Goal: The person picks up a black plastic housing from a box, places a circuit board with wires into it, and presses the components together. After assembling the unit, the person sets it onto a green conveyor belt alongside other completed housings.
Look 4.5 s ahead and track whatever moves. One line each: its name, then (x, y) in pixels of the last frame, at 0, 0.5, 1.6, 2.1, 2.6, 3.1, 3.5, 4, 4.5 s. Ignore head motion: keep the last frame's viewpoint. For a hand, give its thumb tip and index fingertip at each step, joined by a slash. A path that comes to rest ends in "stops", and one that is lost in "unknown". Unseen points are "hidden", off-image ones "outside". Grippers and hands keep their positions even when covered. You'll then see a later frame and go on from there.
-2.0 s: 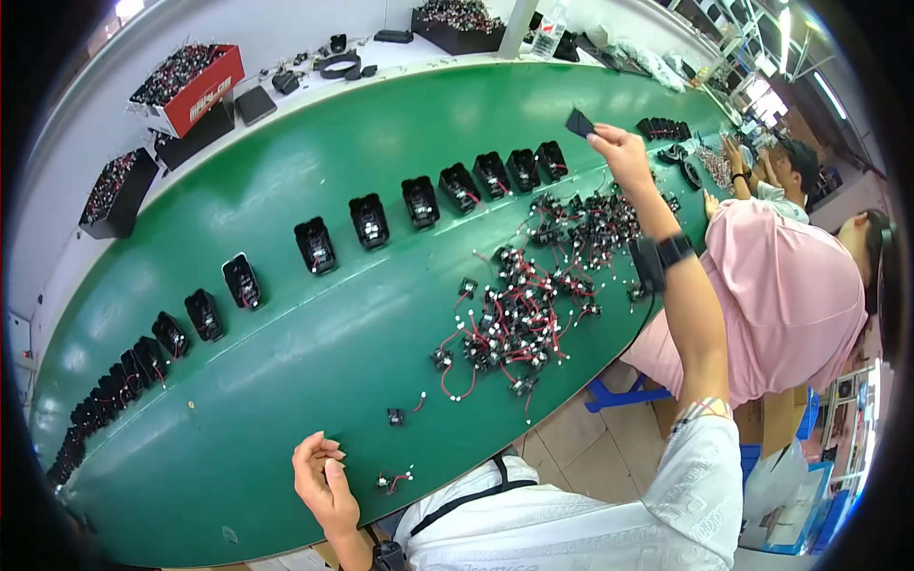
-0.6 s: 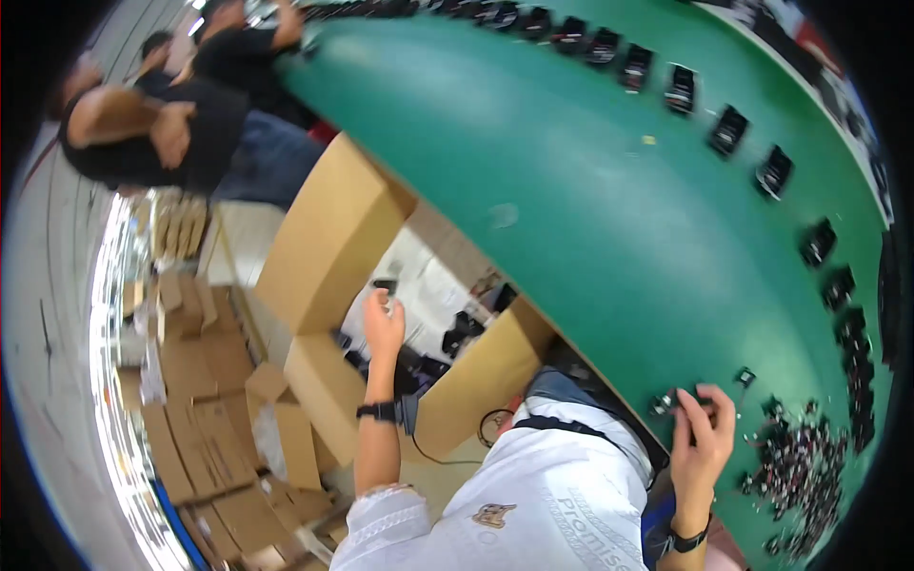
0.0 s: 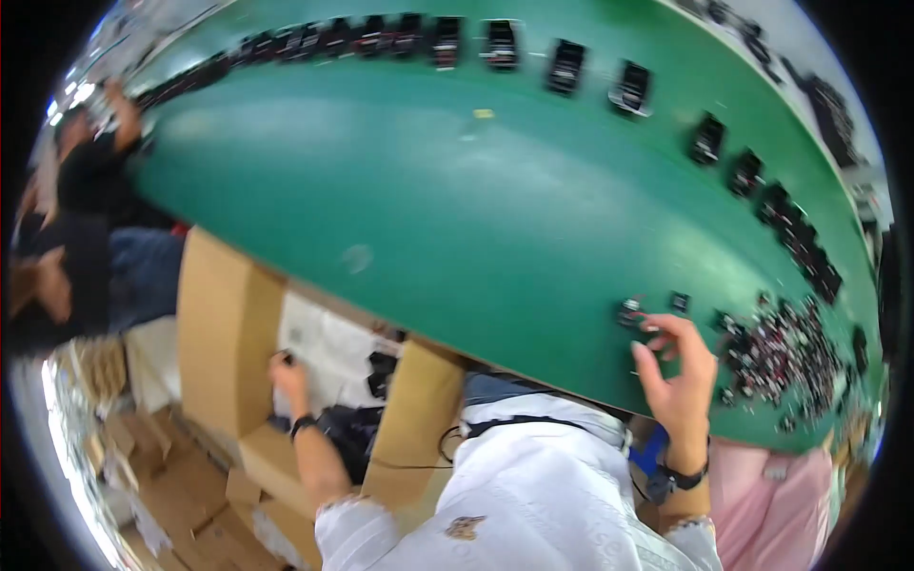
black plastic housing: (286, 358) (447, 356) (628, 330) (640, 352) (639, 363) (642, 371) (640, 364) (650, 360) (677, 359)
small circuit board with wires: hidden (653, 337) (686, 339) (675, 374) (668, 391) (667, 389) (662, 390) (654, 375) hidden
left hand: (292, 360)/(286, 354) (448, 382)/(435, 329) (617, 361)/(618, 303) (628, 375)/(643, 308) (624, 388)/(644, 320) (628, 388)/(646, 322) (627, 372)/(643, 314) (631, 367)/(646, 308) (698, 352)/(680, 315)
right hand: (646, 349)/(656, 319) (650, 335)/(639, 320) (681, 354)/(681, 314) (672, 387)/(683, 373) (667, 397)/(679, 390) (664, 392)/(680, 394) (658, 398)/(675, 399) (647, 405)/(673, 380) (701, 379)/(664, 358)

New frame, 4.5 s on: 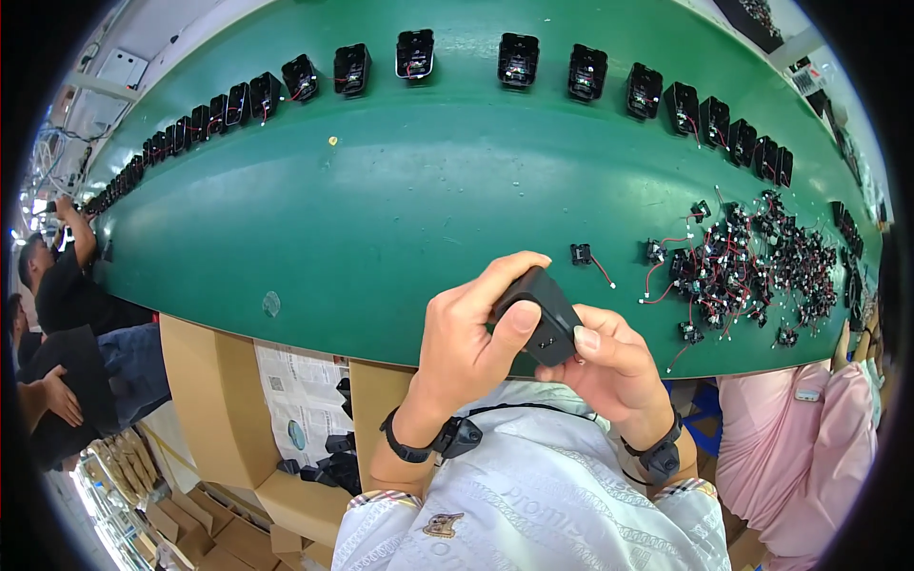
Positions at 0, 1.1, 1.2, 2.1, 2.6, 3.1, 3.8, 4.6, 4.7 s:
black plastic housing: (540, 317) (537, 324) (540, 324) (508, 350) (506, 355) (513, 353) (549, 319) (584, 346) (592, 344)
left hand: (540, 305)/(534, 266) (534, 316)/(534, 268) (534, 327)/(533, 270) (469, 352)/(531, 287) (466, 362)/(533, 312) (480, 358)/(539, 310) (551, 293)/(560, 267) (578, 307)/(586, 270) (585, 312)/(592, 266)
right hand: (583, 330)/(536, 318) (568, 343)/(555, 313) (579, 344)/(560, 315) (543, 394)/(530, 364) (528, 387)/(523, 367) (536, 380)/(536, 362) (556, 380)/(556, 336) (626, 343)/(589, 347) (631, 346)/(597, 351)

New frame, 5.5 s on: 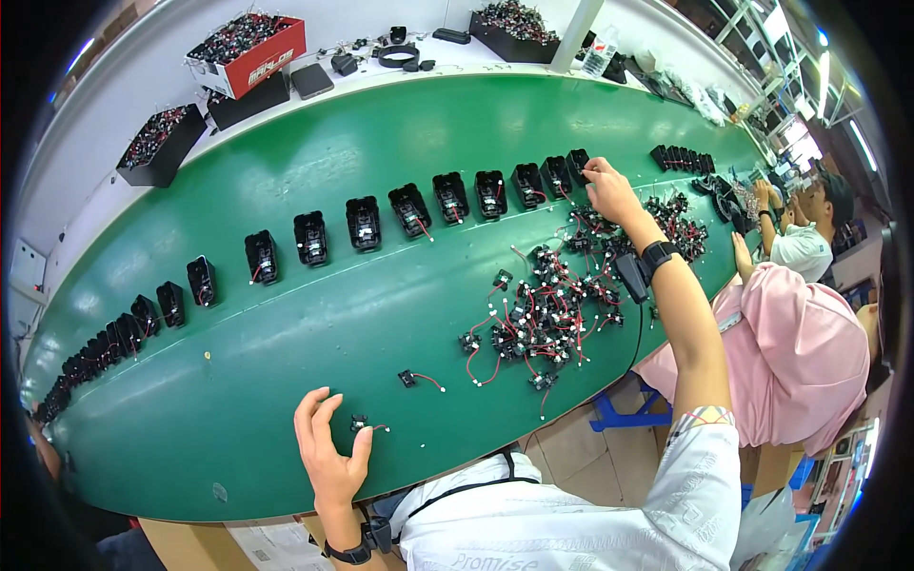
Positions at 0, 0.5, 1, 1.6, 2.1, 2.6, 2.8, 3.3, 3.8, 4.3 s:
black plastic housing: (578, 167) (591, 168) (541, 207) stops
black plastic housing: hidden hidden hidden (339, 535) (297, 567) (356, 479) (373, 473) (378, 461) (383, 453) (378, 466)
small circuit board with wires: (358, 424) (358, 424) (358, 424) (360, 434) (355, 444) (376, 475) (381, 483) (388, 459) (395, 443) (400, 460)
left hand: (359, 427)/(336, 400) (348, 418)/(339, 402) (263, 554)/(255, 554) (346, 540)/(326, 535) (310, 558)/(287, 554) (320, 472)/(339, 432) (345, 469)/(366, 431) (354, 467)/(366, 426) (357, 460)/(369, 417) (332, 464)/(373, 424)
right hand: (590, 185)/(586, 175) (607, 180)/(600, 165) (415, 427)/(389, 407) (386, 411)/(380, 407) (370, 419)/(377, 418) (409, 459)/(403, 456) (410, 472)/(400, 469) (412, 457)/(413, 451) (420, 444)/(409, 436) (422, 455)/(416, 448)

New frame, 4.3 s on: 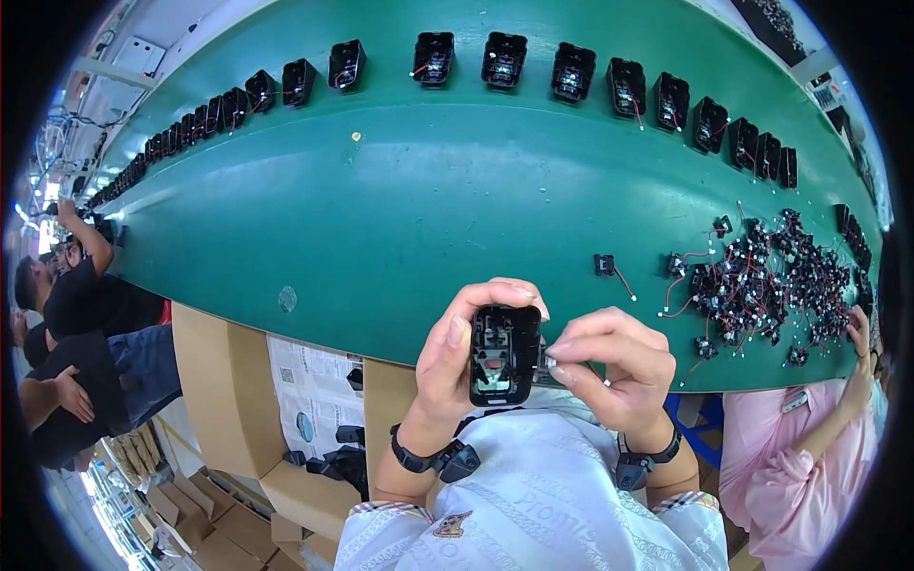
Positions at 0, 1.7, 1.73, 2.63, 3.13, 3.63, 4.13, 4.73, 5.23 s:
black plastic housing: (504, 355) (524, 343) (524, 344) (516, 331) (556, 306) (559, 289) (557, 314) (597, 333) (581, 340)
small circuit board with wires: (544, 363) (522, 360) (522, 363) hidden hidden hidden hidden hidden hidden
left hand: (446, 324)/(522, 297) (496, 328)/(538, 287) (497, 330)/(538, 287) (519, 327)/(532, 284) (544, 292)/(573, 277) (540, 271)/(568, 253) (551, 290)/(540, 266) (574, 306)/(575, 288) (559, 306)/(578, 279)
right hand: (555, 365)/(560, 354) (547, 378)/(543, 354) (547, 379)/(542, 354) (562, 381)/(551, 351) (567, 340)/(569, 331) (567, 353)/(567, 310) (566, 354)/(576, 327) (628, 331)/(595, 323) (593, 367)/(592, 343)

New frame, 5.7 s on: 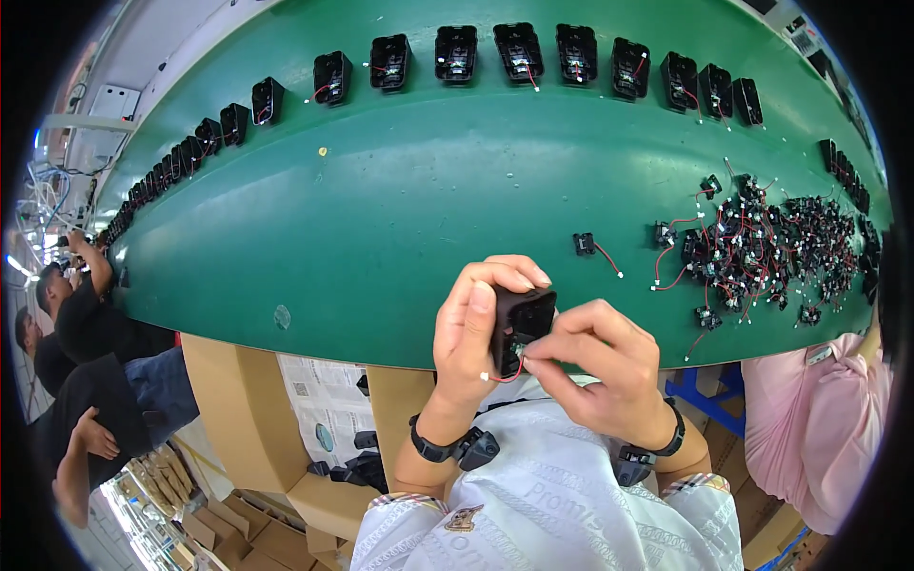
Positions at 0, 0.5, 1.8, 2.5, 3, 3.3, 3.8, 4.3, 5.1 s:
black plastic housing: (521, 328) (522, 331) (564, 297) (583, 332) (589, 300) (600, 302) (772, 114) (746, 108) (747, 112)
small circuit board with wires: (520, 351) (543, 345) hidden hidden hidden hidden hidden hidden hidden
small circuit board with wires: (584, 244) (584, 244) (584, 244) (584, 244) (584, 244) (584, 244) (584, 244) (584, 244) (601, 255)
left hand: (477, 290)/(521, 289) (476, 283)/(520, 286) (552, 267)/(529, 255) (582, 290)/(581, 287) (595, 260)/(578, 255) (602, 251)/(575, 269) (513, 259)/(517, 247) (518, 256)/(520, 254) (367, 367)/(342, 371)
right hand: (533, 362)/(534, 350) (548, 358)/(558, 341) (606, 319)/(570, 311) (614, 313)/(572, 325) (624, 309)/(578, 313) (634, 304)/(585, 309) (773, 130)/(777, 129) (747, 136)/(752, 107) (605, 242)/(603, 237)

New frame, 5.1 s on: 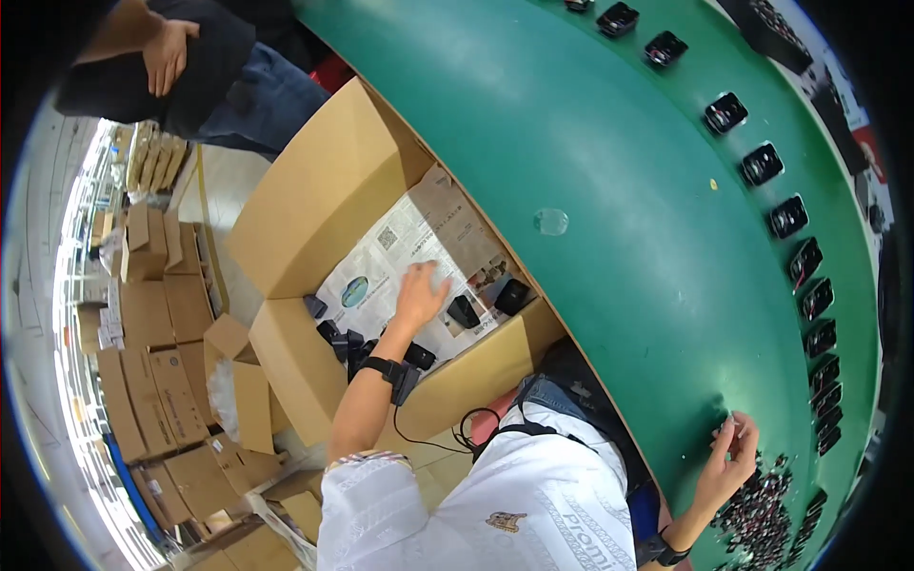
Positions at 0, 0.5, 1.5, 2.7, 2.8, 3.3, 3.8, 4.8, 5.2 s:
black plastic housing: (463, 311) (446, 289) (713, 457) (733, 454) (731, 457) (831, 464) (822, 446) (835, 472) (835, 472)
small circuit board with wires: (725, 425) (731, 427) (697, 466) hidden hidden hidden hidden hidden hidden
left hand: (451, 281)/(423, 258) (449, 281)/(451, 275) (748, 416)/(714, 423) (741, 433)/(752, 414) (739, 435)/(752, 415) (697, 395)/(717, 375) (681, 378)/(697, 366) (367, 312)/(350, 307) (363, 321)/(355, 330)
right hand: (735, 422)/(733, 416) (731, 429)/(740, 413) (685, 469)/(701, 472) (721, 472)/(710, 441) (723, 474)/(712, 446) (818, 477)/(820, 472) (807, 454)/(820, 451) (732, 465)/(746, 459) (729, 455)/(739, 451)

